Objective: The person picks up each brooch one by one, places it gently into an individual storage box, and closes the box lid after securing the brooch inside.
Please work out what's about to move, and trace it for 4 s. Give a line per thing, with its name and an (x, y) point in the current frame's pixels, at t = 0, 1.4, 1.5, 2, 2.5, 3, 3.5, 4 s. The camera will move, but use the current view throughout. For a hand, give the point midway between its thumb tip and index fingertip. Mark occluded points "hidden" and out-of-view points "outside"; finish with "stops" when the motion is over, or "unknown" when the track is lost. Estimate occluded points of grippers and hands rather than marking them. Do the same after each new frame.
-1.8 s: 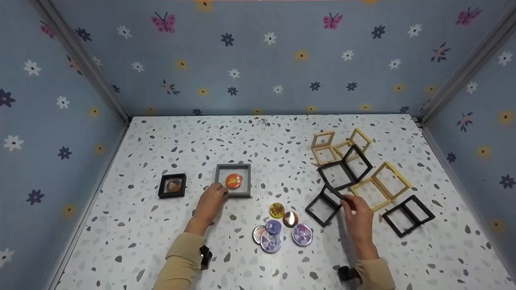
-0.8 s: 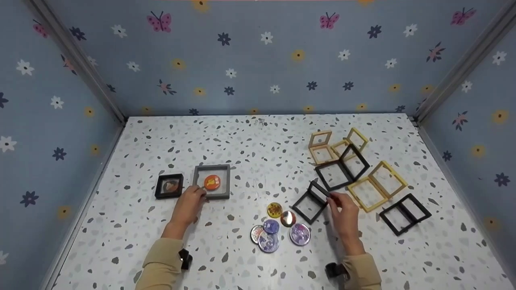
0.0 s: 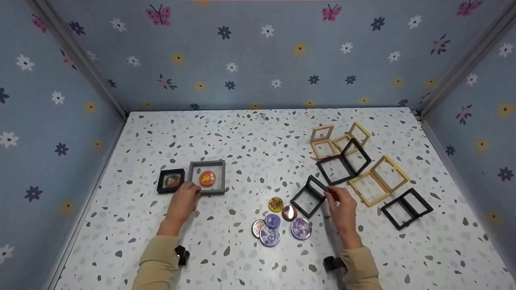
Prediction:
small blue-purple round brooch: (272, 221) (272, 221) (272, 221) (272, 221) (274, 221) (275, 220) (283, 216) (295, 211)
left hand: (195, 188) (251, 201) (254, 203) (268, 211) (271, 213) (271, 214) (280, 211) (291, 206)

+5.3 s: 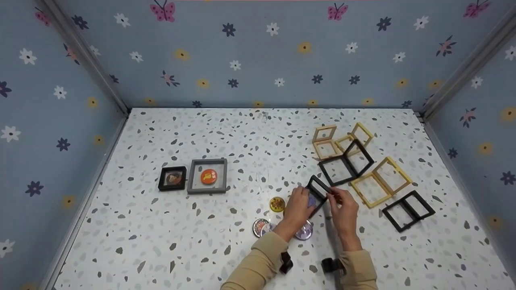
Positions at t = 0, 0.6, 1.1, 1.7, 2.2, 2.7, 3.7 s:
left hand: (306, 195) (307, 194) (302, 194) (295, 200) stops
right hand: (323, 188) (323, 187) (323, 187) (323, 187) (321, 189) (314, 198) (305, 211)

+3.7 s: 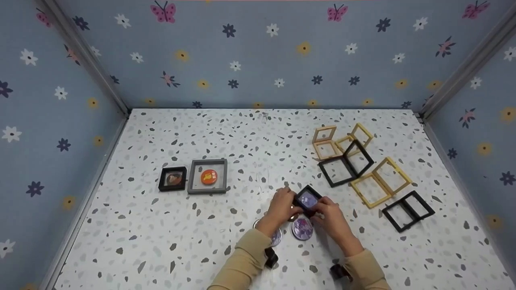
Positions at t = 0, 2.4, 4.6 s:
small black hinged display box: (308, 200) (301, 193) (254, 176)
small blue-purple round brooch: (308, 200) (300, 193) (254, 176)
large black hinged display box: (346, 164) (345, 164) (317, 183)
left hand: (293, 201) (287, 194) (248, 181)
right hand: (305, 211) (359, 154) (323, 161)

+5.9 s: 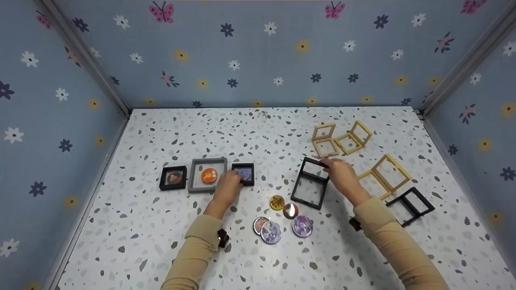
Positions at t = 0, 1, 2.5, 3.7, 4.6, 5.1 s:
large lavender round brooch: (271, 233) (271, 233) (271, 233) (294, 208) (304, 196) (310, 191)
left hand: (237, 179) (262, 202) (268, 230) (290, 205) (302, 192) (306, 189)

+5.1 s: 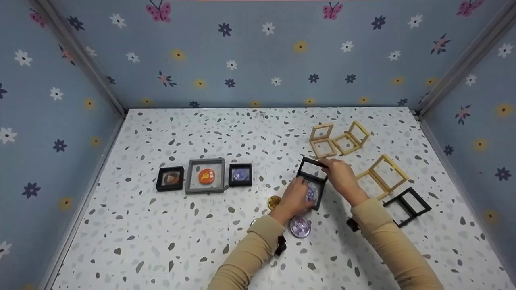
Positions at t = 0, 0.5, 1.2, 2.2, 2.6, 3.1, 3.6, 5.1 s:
left hand: (304, 190) (305, 188) (304, 186) (291, 191) stops
right hand: (315, 161) (315, 161) (315, 162) (314, 163) (313, 167) (310, 179) (309, 189) (306, 202)

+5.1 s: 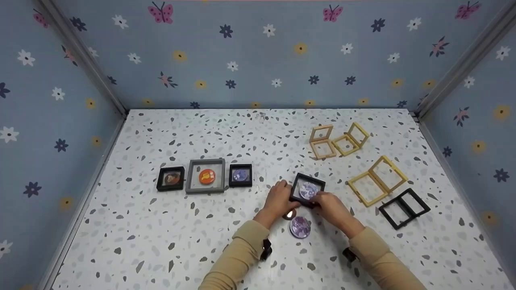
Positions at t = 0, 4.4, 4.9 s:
large yellow hinged display box: (377, 182) (367, 182) (353, 185)
right hand: (306, 203) (384, 171) (368, 174)

